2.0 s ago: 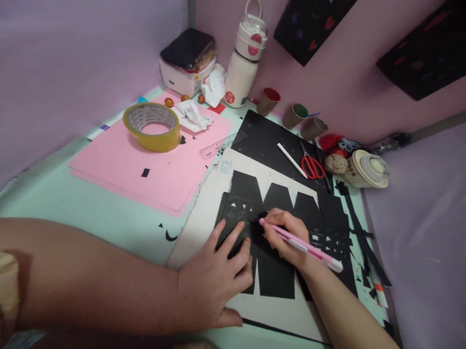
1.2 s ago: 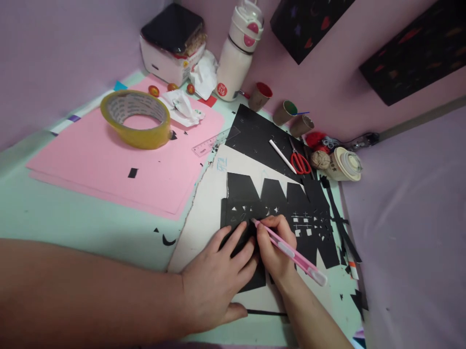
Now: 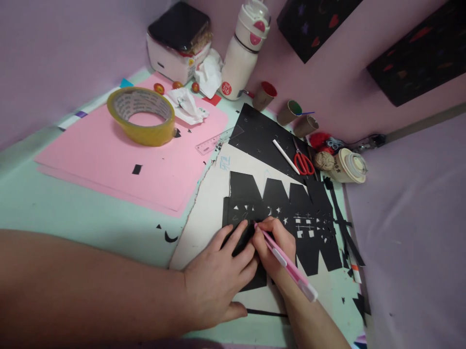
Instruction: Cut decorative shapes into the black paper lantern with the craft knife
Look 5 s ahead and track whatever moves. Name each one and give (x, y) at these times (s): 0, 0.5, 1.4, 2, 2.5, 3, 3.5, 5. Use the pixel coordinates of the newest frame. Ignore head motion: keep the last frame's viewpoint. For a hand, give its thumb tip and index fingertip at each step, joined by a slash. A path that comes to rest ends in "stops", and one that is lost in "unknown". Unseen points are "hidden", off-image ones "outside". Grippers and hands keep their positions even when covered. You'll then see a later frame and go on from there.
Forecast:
pink craft knife: (285, 261) (286, 264) (286, 258) (287, 265) (298, 255) (297, 225) (297, 238) (298, 233)
right hand: (257, 230)/(258, 234) (257, 231)/(260, 238) (257, 229)/(257, 232) (257, 232)/(261, 241) (266, 227)/(269, 231) (265, 222)/(266, 220) (265, 229)/(273, 233) (266, 225)/(274, 229)

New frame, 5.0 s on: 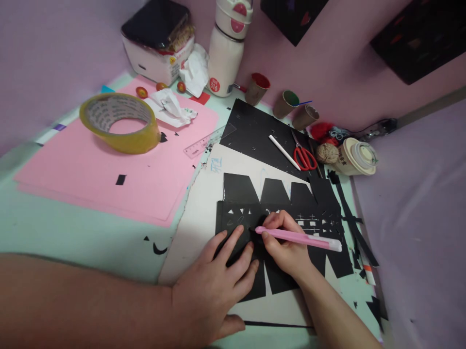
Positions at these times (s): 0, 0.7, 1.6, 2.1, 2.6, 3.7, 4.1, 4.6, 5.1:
pink craft knife: (298, 238) (296, 240) (295, 237) (297, 237) (295, 240) (273, 246) (307, 238) (319, 223) (297, 234)
right hand: (263, 230)/(272, 235) (261, 233)/(269, 237) (261, 233)/(270, 236) (262, 230)/(272, 235) (262, 232)/(269, 237) (254, 226)/(251, 215) (284, 213)/(289, 204) (307, 205)/(312, 190) (267, 228)/(271, 233)

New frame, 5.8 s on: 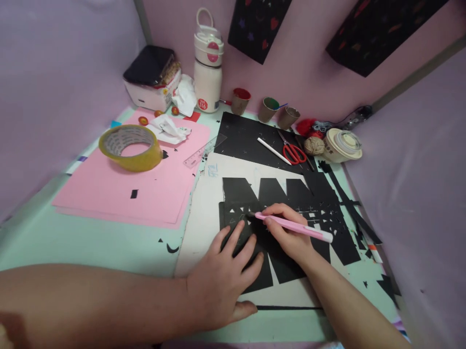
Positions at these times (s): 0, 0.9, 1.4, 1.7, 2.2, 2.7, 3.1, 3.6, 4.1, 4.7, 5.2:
pink craft knife: (293, 226) (283, 206) (281, 207) (281, 208) (281, 206) (289, 204) (296, 214) (296, 232) (295, 232) (298, 229) (306, 225)
right hand: (266, 218)/(264, 216) (267, 205)/(267, 215) (263, 206)/(265, 216) (263, 207)/(266, 216) (262, 206)/(264, 217) (267, 201)/(274, 213) (269, 212)/(277, 211) (268, 227)/(275, 230) (267, 226)/(274, 231) (270, 223)/(275, 227) (279, 213)/(276, 209)

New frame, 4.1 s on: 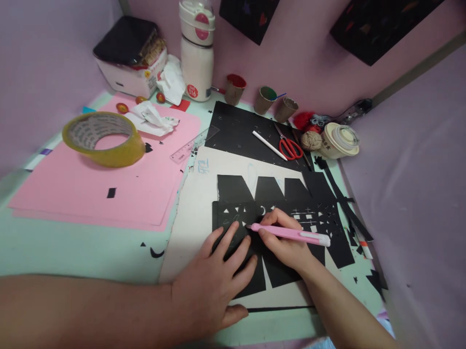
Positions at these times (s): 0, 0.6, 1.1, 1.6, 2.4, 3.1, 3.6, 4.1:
pink craft knife: (289, 234) (292, 230) (301, 226) (305, 216) (278, 214) (275, 211) (273, 206) (274, 206)
right hand: (261, 227)/(267, 232) (264, 224)/(269, 228) (274, 213)/(270, 210) (269, 207)/(267, 206) (251, 217)/(258, 219) (248, 215)/(255, 217) (247, 213)/(257, 213) (247, 213)/(259, 212)

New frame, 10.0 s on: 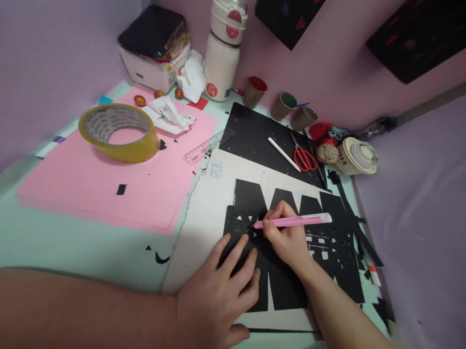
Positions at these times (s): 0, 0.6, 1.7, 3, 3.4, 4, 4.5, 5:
pink craft knife: (291, 221) (290, 225) (291, 226) (292, 223) (294, 223) (298, 253) (297, 255) (294, 252)
right hand: (262, 219)/(276, 225) (261, 223)/(274, 228) (261, 223)/(273, 228) (263, 220)/(275, 226) (266, 218)/(279, 225) (262, 233)/(268, 238) stops

